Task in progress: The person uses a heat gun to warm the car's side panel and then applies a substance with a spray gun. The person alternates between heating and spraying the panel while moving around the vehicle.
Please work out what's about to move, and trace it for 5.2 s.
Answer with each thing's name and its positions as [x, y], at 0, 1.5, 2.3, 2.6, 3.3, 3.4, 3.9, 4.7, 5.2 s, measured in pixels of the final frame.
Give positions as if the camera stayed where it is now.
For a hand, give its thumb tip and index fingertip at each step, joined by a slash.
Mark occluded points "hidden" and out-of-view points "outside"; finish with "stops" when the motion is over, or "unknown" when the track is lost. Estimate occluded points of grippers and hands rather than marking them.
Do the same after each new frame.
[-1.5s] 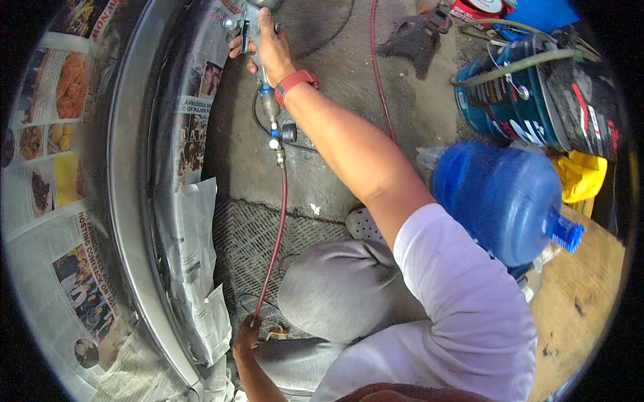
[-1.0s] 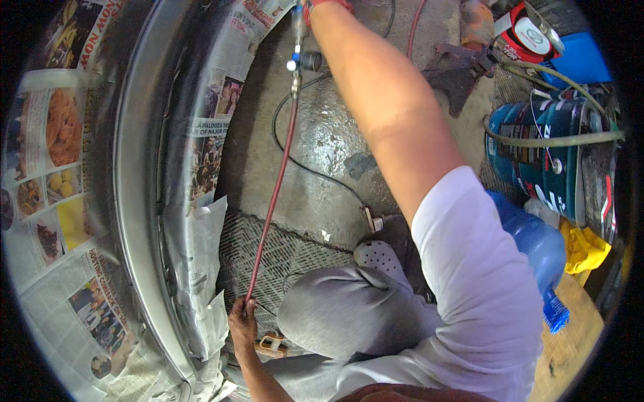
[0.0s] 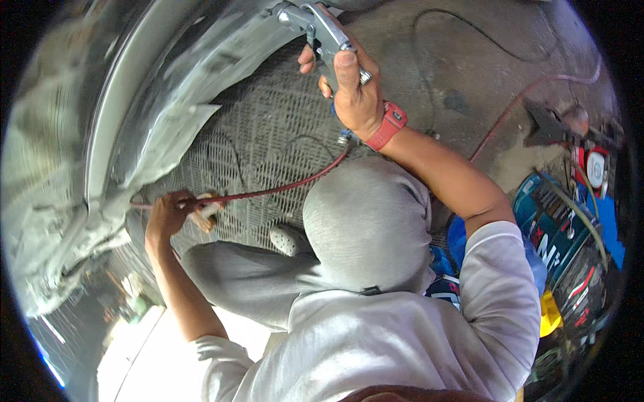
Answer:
silver spray gun: [324, 35] [162, 139] [507, 1] outside outside outside [354, 14] [222, 105] [278, 36]
red air hose: [262, 193] [215, 234] [346, 144] [378, 104] [364, 58] [357, 74] [259, 201] [215, 255] [184, 226]
left hand: [194, 205]/[193, 199] [193, 233]/[186, 222] [263, 182]/[255, 161] [287, 155]/[276, 132] [283, 136]/[268, 120] [246, 147]/[238, 142] [162, 203]/[164, 214] [176, 237]/[174, 238] [135, 223]/[137, 225]
right hand: [339, 52]/[317, 14] [165, 157]/[177, 137] [537, 5]/outside unknown

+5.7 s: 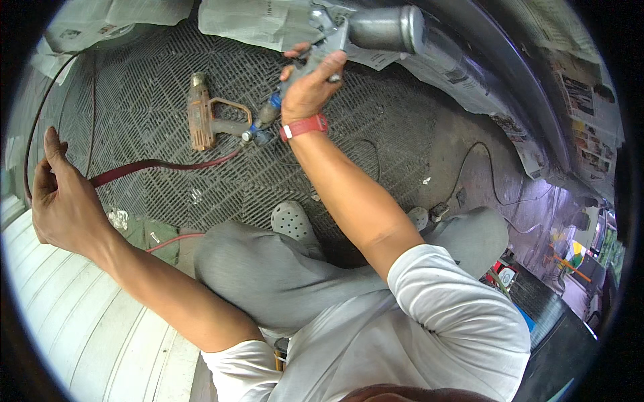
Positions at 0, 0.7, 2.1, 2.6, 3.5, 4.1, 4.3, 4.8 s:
silver spray gun: [337, 38] [454, 100] [404, 104] [527, 184] [601, 208] [354, 20] outside [454, 54]
red air hose: [161, 164] [244, 156] [220, 159] [145, 154] [251, 360] [141, 301] [114, 283] [167, 277]
left hand: [58, 124]/[63, 146] [187, 79]/[162, 73] [193, 98]/[182, 93] [220, 188]/[197, 183] [214, 367]/[190, 356] [111, 307]/[93, 300] [79, 295]/[67, 290] [121, 283]/[102, 271]
right hand: [347, 53]/[315, 43] [464, 121]/[436, 98] [383, 124]/[398, 101] [527, 199]/[522, 181] [604, 271]/[590, 196] [366, 48]/[362, 19] [202, 6]/outside [472, 69]/[424, 60]

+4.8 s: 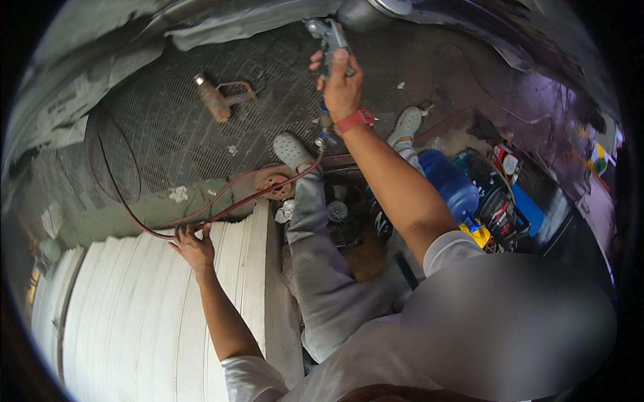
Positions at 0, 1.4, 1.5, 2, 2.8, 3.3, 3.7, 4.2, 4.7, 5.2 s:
silver spray gun: [335, 35] [542, 95] [543, 95] [538, 81] [307, 33] [224, 44] [427, 30] [529, 73] [547, 90] [549, 93]
red air hose: [233, 207] [456, 121] [458, 117] [410, 143] [234, 214] [217, 225] [269, 198] [387, 163] [442, 138] [455, 118]
left hand: [207, 224]/[192, 225] [441, 118]/[426, 119] [442, 116]/[428, 117] [383, 147]/[369, 150] [204, 238]/[197, 245] [186, 251]/[182, 258] [229, 221]/[218, 226] [350, 173]/[334, 176] [421, 135]/[406, 135] [434, 117]/[420, 119]
right hand: [341, 47]/[323, 42] [562, 90]/[550, 86] [564, 89]/[553, 86] [545, 84]/[531, 79] [304, 50]/[309, 29] [223, 61]/[226, 39] [433, 41]/[406, 39] [536, 78]/[520, 72] [557, 90]/[544, 85] [572, 88]/[559, 84]

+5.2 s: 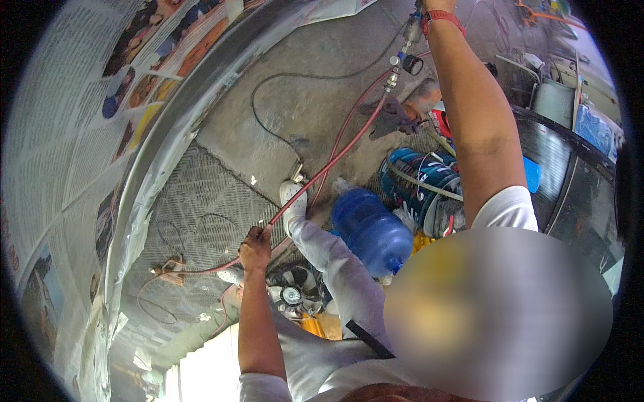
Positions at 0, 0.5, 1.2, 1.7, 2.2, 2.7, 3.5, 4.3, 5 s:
silver spray gun: [418, 10] [295, 83] [138, 304] [127, 328] [164, 395] [150, 398] [139, 389] [112, 348] [105, 315]
red air hose: [310, 183] [281, 265] [235, 331] [215, 352] [216, 395] outside [176, 401] [137, 339] [137, 339]
left hand: [269, 227]/[263, 233] [249, 292]/[243, 295] [224, 349]/[222, 351] [212, 365]/[211, 368] outside outside outside [147, 372]/[149, 367] [141, 368]/[140, 365]
right hand: outside [302, 71]/[288, 82] [144, 306]/[138, 284] [133, 329]/[134, 318] [167, 395]/[161, 379] [159, 400]/[152, 389] [146, 389]/[138, 381] [114, 348]/[111, 343] [105, 316]/[107, 311]

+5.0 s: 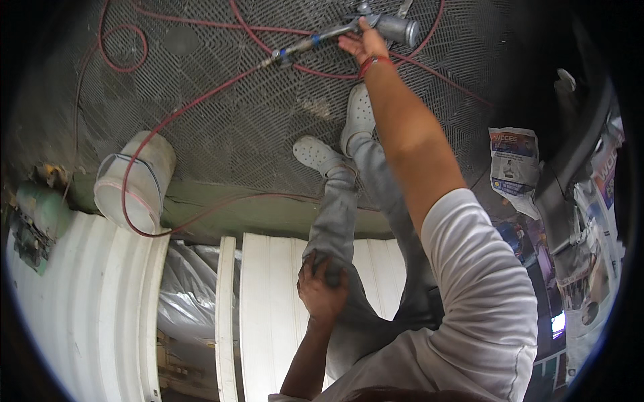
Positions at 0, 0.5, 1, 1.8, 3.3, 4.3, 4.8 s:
orange heat gun: [510, 201] [510, 201] [510, 201] [510, 201] [512, 199] [546, 274] [542, 274]
left hand: [342, 273]/[329, 259] outside outside [485, 390]/[481, 387] [510, 195]/[507, 194] [554, 301]/[559, 294] unknown
right hand: [359, 19]/[359, 24] [425, 217]/[432, 198] [389, 306]/[386, 298] [432, 300]/[425, 294] [495, 264]/[492, 260] [543, 270]/[543, 266] [541, 268]/[540, 267]

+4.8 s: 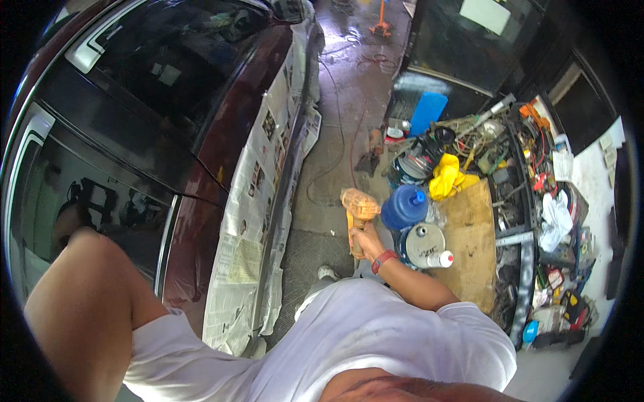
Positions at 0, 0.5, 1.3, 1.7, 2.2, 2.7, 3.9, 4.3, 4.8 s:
orange heat gun: [359, 206] [326, 177] [324, 101] [316, 129] [324, 119] [312, 206] [289, 323] [309, 236] [325, 159]
right hand: [350, 230]/[351, 228] [325, 191]/[325, 191] [323, 108]/[323, 108] [324, 131]/[323, 130] [321, 129]/[323, 128] [322, 209]/[316, 200] [297, 319]/[288, 317] [324, 244]/[321, 243] [336, 172]/[333, 167]

